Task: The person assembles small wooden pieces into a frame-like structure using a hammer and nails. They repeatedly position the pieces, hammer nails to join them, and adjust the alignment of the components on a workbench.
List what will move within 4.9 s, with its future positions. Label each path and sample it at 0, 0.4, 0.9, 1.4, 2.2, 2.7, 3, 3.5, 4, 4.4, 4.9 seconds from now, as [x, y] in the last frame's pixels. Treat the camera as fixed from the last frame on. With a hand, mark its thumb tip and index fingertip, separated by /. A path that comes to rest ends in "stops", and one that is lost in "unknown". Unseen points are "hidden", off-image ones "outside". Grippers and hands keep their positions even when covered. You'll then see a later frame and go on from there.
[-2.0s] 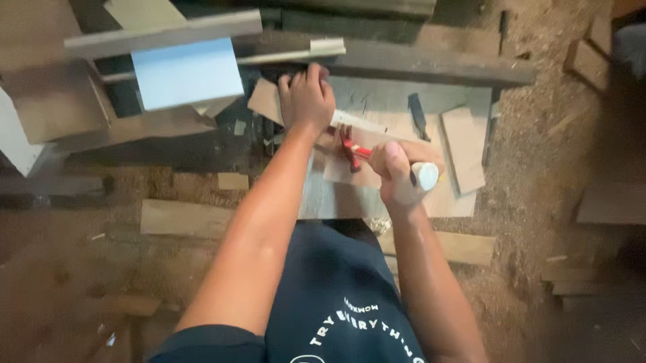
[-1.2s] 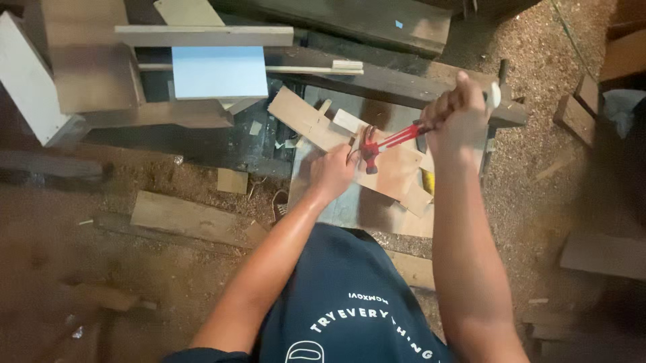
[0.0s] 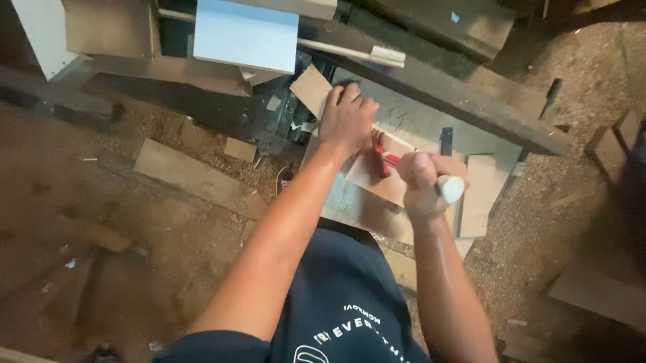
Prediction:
red claw hammer: [402, 165] [392, 162] [403, 142] [393, 159] [488, 198] [511, 242] [504, 260] [478, 236] [475, 270] [475, 277] [493, 264]
small rectangular plywood panel: [384, 174] [370, 175] [390, 166] [391, 170] [392, 179] [425, 194] [442, 202] [470, 186] [487, 195] [475, 206] [458, 224]
narrow wooden batten: [396, 141] [390, 155] [390, 153] [397, 152] [432, 158] [463, 163] [449, 169] [479, 161] [498, 113] [477, 128] [464, 182]
left hand: [373, 113]/[365, 111] [369, 115]/[353, 119] [348, 129]/[351, 110] [349, 126]/[354, 110] [394, 177]/[390, 166] [413, 199]/[416, 181] [425, 204]/[435, 187] [457, 189]/[469, 169] [468, 248]/[490, 241] [454, 254]/[478, 246] [442, 230]/[453, 218]
right hand: [421, 157]/[422, 187] [408, 159]/[410, 186] [409, 157]/[413, 185] [408, 166]/[409, 190] [578, 194]/[558, 226] [619, 244]/[592, 276] [528, 219]/[512, 229] [515, 186]/[497, 184] [488, 253]/[488, 244] [474, 253]/[476, 250] [476, 234]/[485, 231]

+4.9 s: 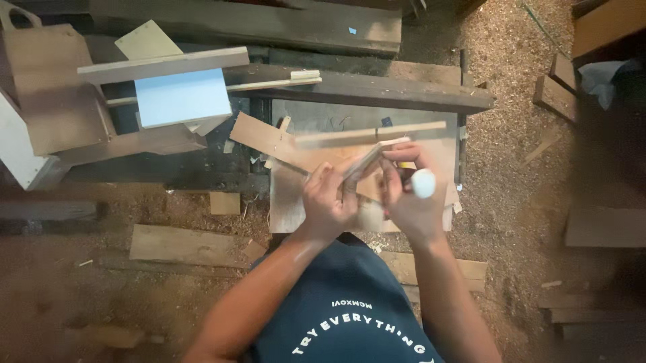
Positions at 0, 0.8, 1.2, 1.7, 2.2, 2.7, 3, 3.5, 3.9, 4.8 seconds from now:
red claw hammer: [406, 184] [387, 149] [411, 175] [420, 177] [347, 141] [316, 123] [312, 131] [334, 140] [334, 132] [373, 170]
small rectangular plywood panel: [365, 161] [351, 163] [342, 161] [348, 157] [328, 160] [320, 153] [325, 158] [328, 164] [333, 163] [360, 184]
narrow wooden batten: [371, 133] [384, 148] [388, 153] [314, 132] [320, 132] [326, 131] [329, 131] [328, 137] [344, 144] [390, 164]
left hand: [357, 172]/[359, 157] [329, 160]/[331, 151] [318, 154]/[320, 151] [335, 140]/[335, 134] [316, 143]/[299, 126] [305, 135]/[291, 123] [303, 138]/[291, 127] [309, 131]/[298, 134] [309, 140]/[298, 135] [325, 144]/[332, 132]
right hand: [383, 164]/[387, 158] [366, 139]/[367, 138] [384, 121]/[390, 152] [431, 126]/[429, 162] [331, 85]/[342, 117] [327, 91]/[335, 121] [320, 126]/[329, 134] [352, 139]/[368, 146] [353, 131]/[358, 129] [389, 192]/[401, 192]

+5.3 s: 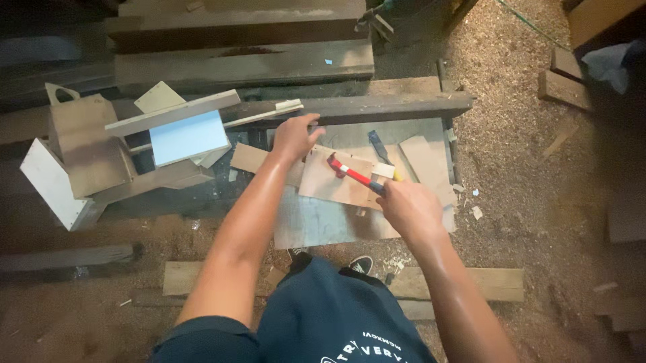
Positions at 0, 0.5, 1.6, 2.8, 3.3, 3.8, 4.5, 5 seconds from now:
red claw hammer: [363, 180] [385, 208] [413, 162] [404, 140] [368, 163] [384, 170] [376, 149] [366, 162]
small rectangular plywood panel: [338, 179] [345, 170] [340, 193] [330, 181] [311, 200] [325, 199] [327, 200] [333, 190]
narrow wooden batten: [368, 166] [347, 153] [345, 175] [325, 161] [299, 176] [313, 185] [310, 175] [312, 182]
left hand: [321, 133]/[317, 119] [328, 163]/[321, 151] [322, 199]/[309, 184] [346, 183]/[346, 158] [322, 178]/[307, 170] [317, 173]/[322, 182] [309, 169]/[316, 181] [314, 169]/[332, 173]
right hand: [381, 202]/[391, 201] [383, 234]/[387, 238] [384, 188]/[395, 186] [389, 165]/[388, 166] [352, 194]/[359, 191] [365, 190]/[370, 189] [353, 185]/[362, 178] [350, 184]/[353, 181]

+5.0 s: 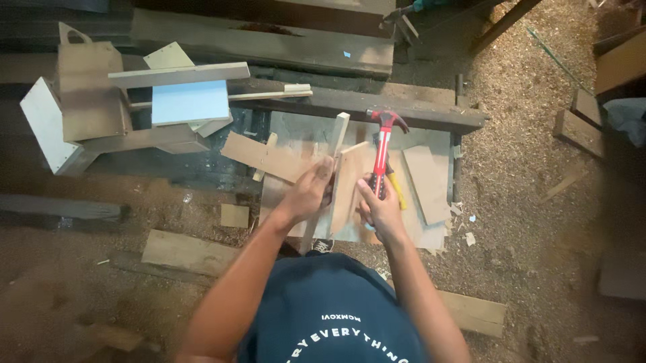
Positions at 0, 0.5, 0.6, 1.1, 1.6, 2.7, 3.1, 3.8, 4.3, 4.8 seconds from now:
red claw hammer: [382, 161] [377, 167] [379, 169] [378, 172] [391, 182] [391, 192] [383, 191] [400, 186] [393, 176] [392, 178]
small rectangular plywood panel: [349, 185] [304, 152] [304, 153] [309, 156] [313, 166] [326, 181] [343, 186] [335, 177] [347, 194] [360, 189]
narrow wooden batten: [327, 173] [326, 177] [324, 179] [319, 173] [304, 189] [324, 153] [321, 163] [299, 163] [311, 186] [326, 166]
left hand: [327, 160]/[345, 167] [348, 182]/[330, 168] [344, 181]/[327, 169] [342, 171]/[324, 164] [322, 198]/[324, 181] [328, 154]/[315, 169] [326, 171]/[316, 183] [305, 164]/[305, 179] [316, 179]/[318, 179] [314, 192]/[308, 199]
right hand: [362, 182]/[365, 179] [364, 186]/[362, 183] [366, 187]/[364, 185] [365, 193]/[365, 192] [386, 204]/[382, 212] [386, 220]/[382, 220] [381, 218]/[375, 220] [391, 209]/[392, 209] [367, 205]/[380, 199] [374, 204]/[381, 204]

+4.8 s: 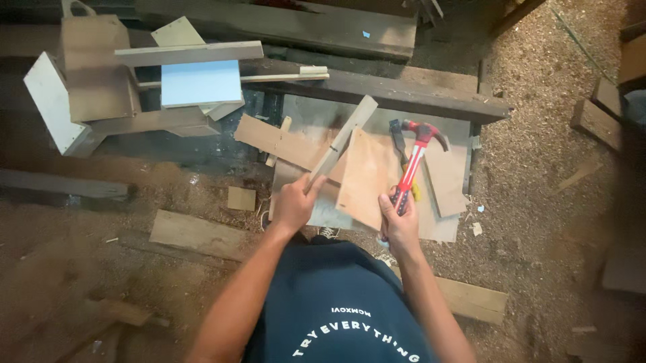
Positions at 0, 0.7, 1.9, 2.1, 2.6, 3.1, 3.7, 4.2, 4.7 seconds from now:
red claw hammer: [410, 171] [389, 144] [394, 169] [401, 168] [382, 170] [389, 195] stops
small rectangular plywood panel: [368, 179] [388, 202] [374, 188] [374, 187] [358, 167] [371, 167] [360, 180] [338, 166] [340, 170]
narrow wooden batten: [334, 153] [362, 163] [351, 158] [345, 157] [337, 151] [336, 153] [328, 166] [284, 156] [296, 168]
left hand: [320, 180]/[314, 187] [328, 190]/[324, 168] [332, 192]/[328, 200] [328, 189]/[324, 196] [319, 186]/[314, 181] [324, 191]/[321, 193] [333, 171]/[338, 180] [286, 148]/[300, 179] [286, 144]/[313, 149]
right hand: [382, 196]/[389, 196] [373, 204]/[367, 203] [387, 188]/[373, 194] [391, 185]/[382, 189] [381, 191]/[389, 183] [396, 160]/[399, 152] [348, 196]/[352, 137] [372, 184]/[354, 148] [344, 192]/[355, 173]

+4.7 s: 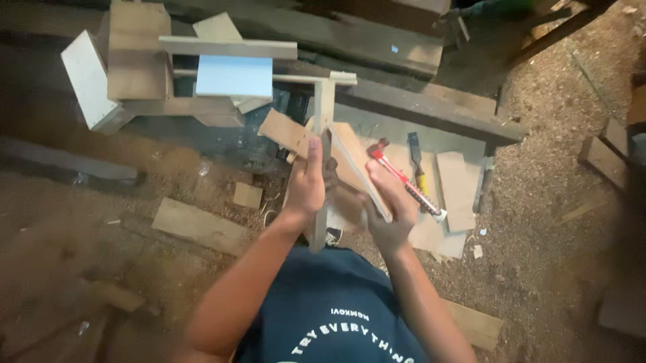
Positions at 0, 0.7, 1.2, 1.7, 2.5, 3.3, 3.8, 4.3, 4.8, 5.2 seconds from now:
red claw hammer: [405, 182] [405, 182] [405, 182] [405, 182] [405, 182] [405, 182] [405, 182] [405, 182] [405, 182] [415, 148]
small rectangular plywood panel: [359, 169] [408, 143] [356, 160] [357, 162] [353, 149] [385, 168] [406, 189] [385, 198] [377, 195] [334, 167]
narrow wooden batten: [321, 161] [325, 158] [312, 151] [307, 143] [304, 144] [324, 126] [334, 126] stops
left hand: [311, 140]/[334, 148] [326, 137]/[328, 172] [301, 128]/[328, 145] [302, 132]/[319, 164] [297, 128]/[313, 161] [335, 128]/[324, 123] [368, 138]/[371, 136] [362, 153]/[364, 162] [354, 168]/[360, 169] [326, 180]/[340, 167]
right hand: [361, 191]/[374, 174] [416, 152]/[428, 139] [383, 191]/[374, 160] [362, 166]/[359, 157] [365, 157]/[367, 139] [390, 191]/[377, 170] [407, 205]/[413, 194] [396, 203]/[398, 187] [386, 195]/[383, 183] [394, 183]/[408, 171]

